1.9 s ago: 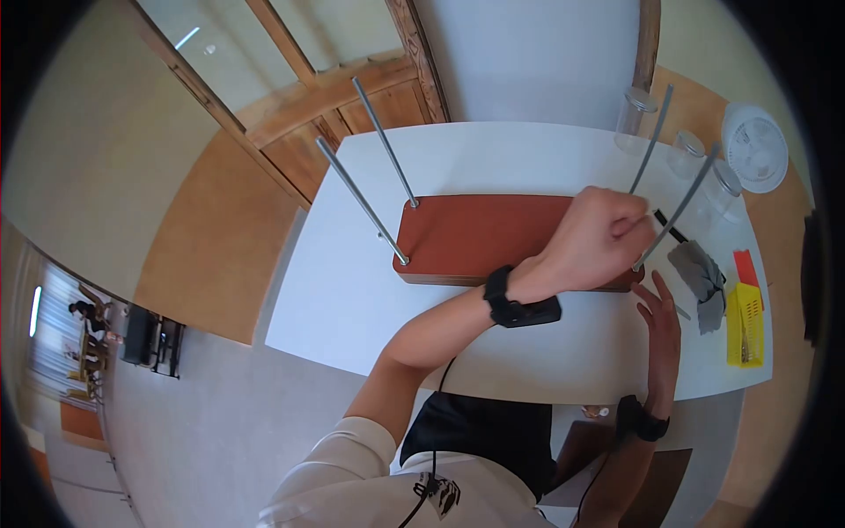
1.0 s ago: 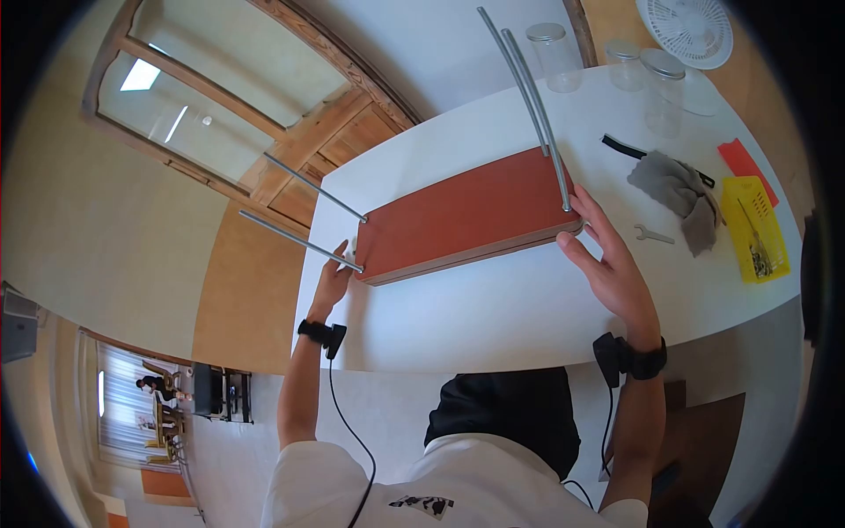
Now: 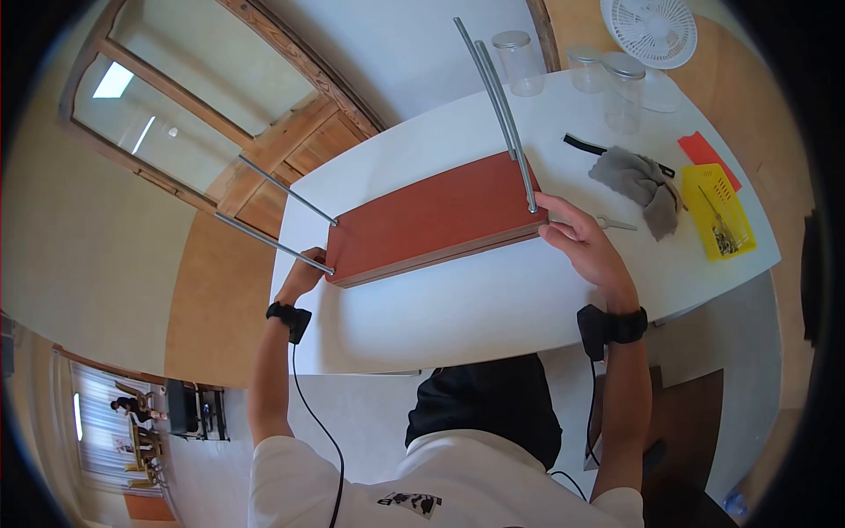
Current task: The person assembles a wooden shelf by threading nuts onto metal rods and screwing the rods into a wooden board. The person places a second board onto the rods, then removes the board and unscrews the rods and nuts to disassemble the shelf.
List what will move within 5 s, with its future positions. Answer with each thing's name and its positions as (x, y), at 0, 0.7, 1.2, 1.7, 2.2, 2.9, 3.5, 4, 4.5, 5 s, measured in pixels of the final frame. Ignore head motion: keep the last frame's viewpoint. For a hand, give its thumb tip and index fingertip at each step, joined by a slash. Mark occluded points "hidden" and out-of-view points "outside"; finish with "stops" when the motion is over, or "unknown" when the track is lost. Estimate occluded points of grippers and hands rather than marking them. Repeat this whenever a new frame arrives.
small metal nut: hidden hidden hidden (469, 147) (448, 97) (417, 34) (445, 32) (422, 39) (431, 35) (432, 33)
left hand: (328, 265)/(330, 256) (323, 302)/(330, 293) (454, 232)/(470, 209) (430, 151)/(445, 111) (408, 73)/(417, 49) (444, 88)/(445, 66) (458, 91)/(453, 67) (441, 93)/(440, 68) (459, 98)/(456, 71) (468, 101)/(457, 69)
right hand: (541, 229)/(533, 193) (533, 212)/(523, 198) (515, 224)/(521, 199) (460, 163)/(437, 135) (466, 0)/outside (449, 20)/(454, 13) (460, 27)/(472, 21) (446, 29)/(457, 24) (446, 22)/(468, 16) (449, 22)/(458, 16)

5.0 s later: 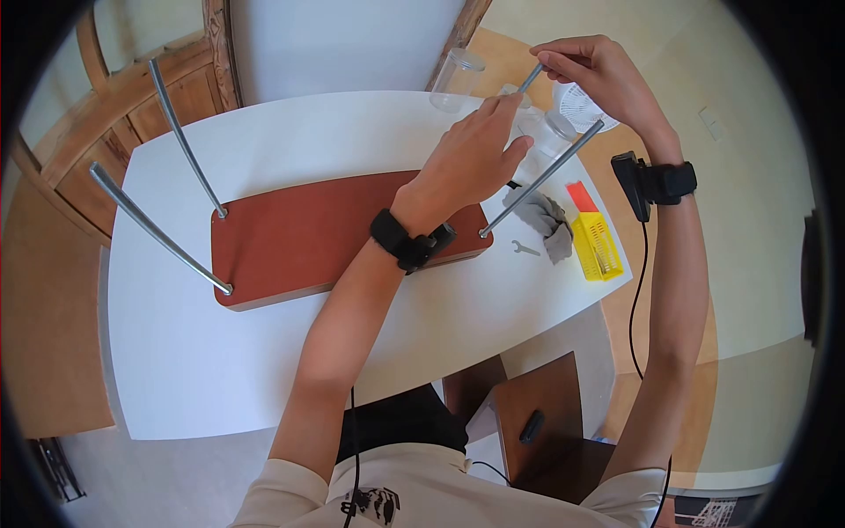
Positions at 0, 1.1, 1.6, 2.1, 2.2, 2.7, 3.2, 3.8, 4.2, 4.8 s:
right hand: (543, 58)/(536, 51) (550, 68)/(537, 58) (547, 67)/(536, 61) (534, 60)/(548, 72) (530, 57)/(556, 72) (542, 53)/(538, 62) (537, 57)/(548, 62) (539, 54)/(538, 58) (547, 54)/(546, 64) (543, 54)/(547, 65)

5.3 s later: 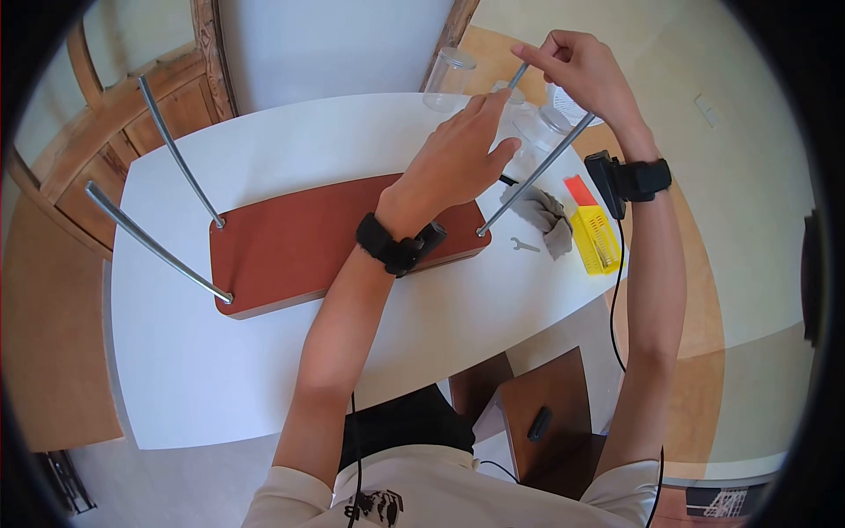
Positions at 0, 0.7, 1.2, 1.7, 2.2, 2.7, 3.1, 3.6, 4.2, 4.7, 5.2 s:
left hand: (519, 140)/(507, 92) (517, 142)/(506, 93) (518, 144)/(507, 96) (524, 144)/(508, 100) (524, 148)/(510, 104) (523, 150)/(507, 102) (517, 150)/(503, 101) (515, 155)/(499, 103) (511, 156)/(493, 105) stops
right hand: (521, 56)/(543, 67) (528, 53)/(545, 64) (530, 56)/(530, 51) (588, 78)/(566, 60) (616, 89)/(574, 60) (610, 81)/(562, 57) (600, 73)/(561, 54) (587, 74)/(549, 53) (602, 83)/(575, 63) (600, 84)/(570, 63) (588, 77)/(557, 56)

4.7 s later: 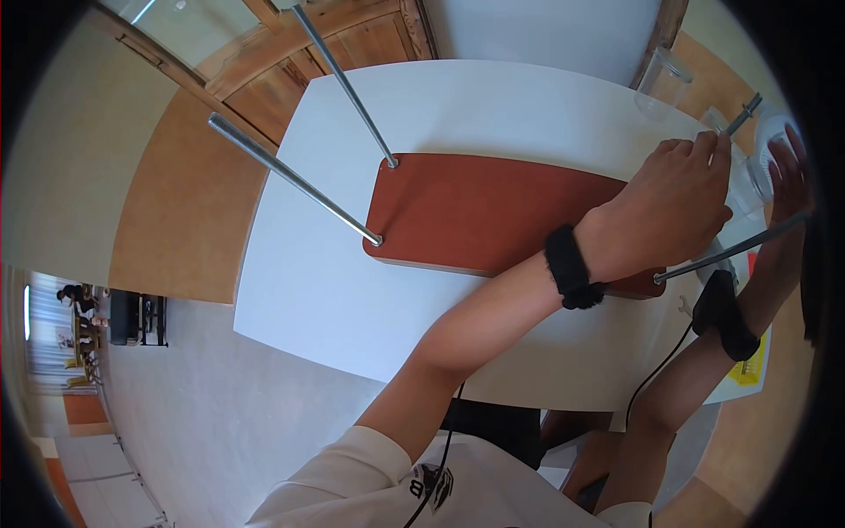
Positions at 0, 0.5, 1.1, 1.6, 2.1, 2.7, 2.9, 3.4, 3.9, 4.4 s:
small metal nut: (747, 110) (749, 110) (746, 112) (747, 113) (745, 115) (744, 119) (741, 121) (742, 122) (739, 114) (728, 107)
left hand: (718, 216)/(715, 142) (718, 216)/(714, 141) (717, 217)/(715, 137) (718, 217)/(716, 139) (716, 219)/(714, 140) (716, 211)/(710, 139) (707, 198)/(697, 149) (692, 172)/(683, 167) (691, 166)/(682, 157) (686, 158)/(676, 152)

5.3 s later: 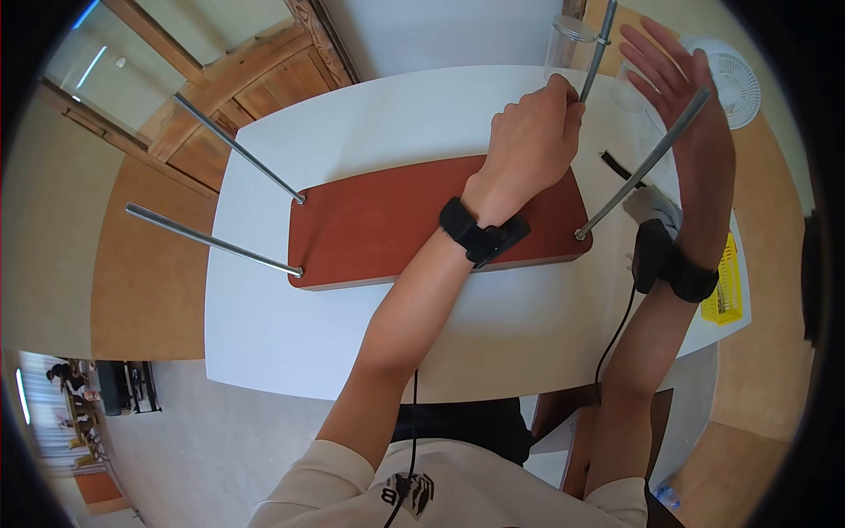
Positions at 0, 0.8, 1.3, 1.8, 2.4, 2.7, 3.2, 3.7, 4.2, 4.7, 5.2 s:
small metal nut: (603, 41) (604, 41) (605, 42) (604, 45) (604, 47) (603, 47) (601, 50) (601, 53) stops
right hand: (699, 52)/(645, 25) (727, 69)/(675, 40) (697, 54)/(651, 35) (701, 54)/(657, 35) (708, 58)/(661, 36) (700, 53)/(643, 19) (717, 59)/(659, 27) (713, 59)/(658, 29) (708, 56)/(657, 30) (701, 51)/(647, 26) (688, 46)/(635, 24)

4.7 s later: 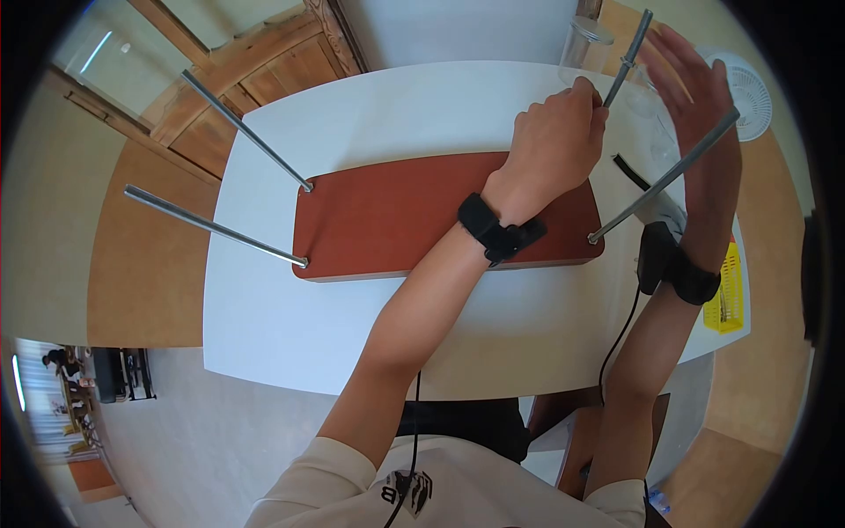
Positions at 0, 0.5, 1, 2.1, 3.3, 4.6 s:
small metal nut: (627, 62) (627, 64) (625, 68) (623, 71) (621, 75) (618, 79)
right hand: (725, 68)/(672, 37) (713, 62)/(661, 34) (708, 63)/(662, 33) (719, 70)/(677, 47) (696, 59)/(651, 39) (697, 63)/(653, 43)

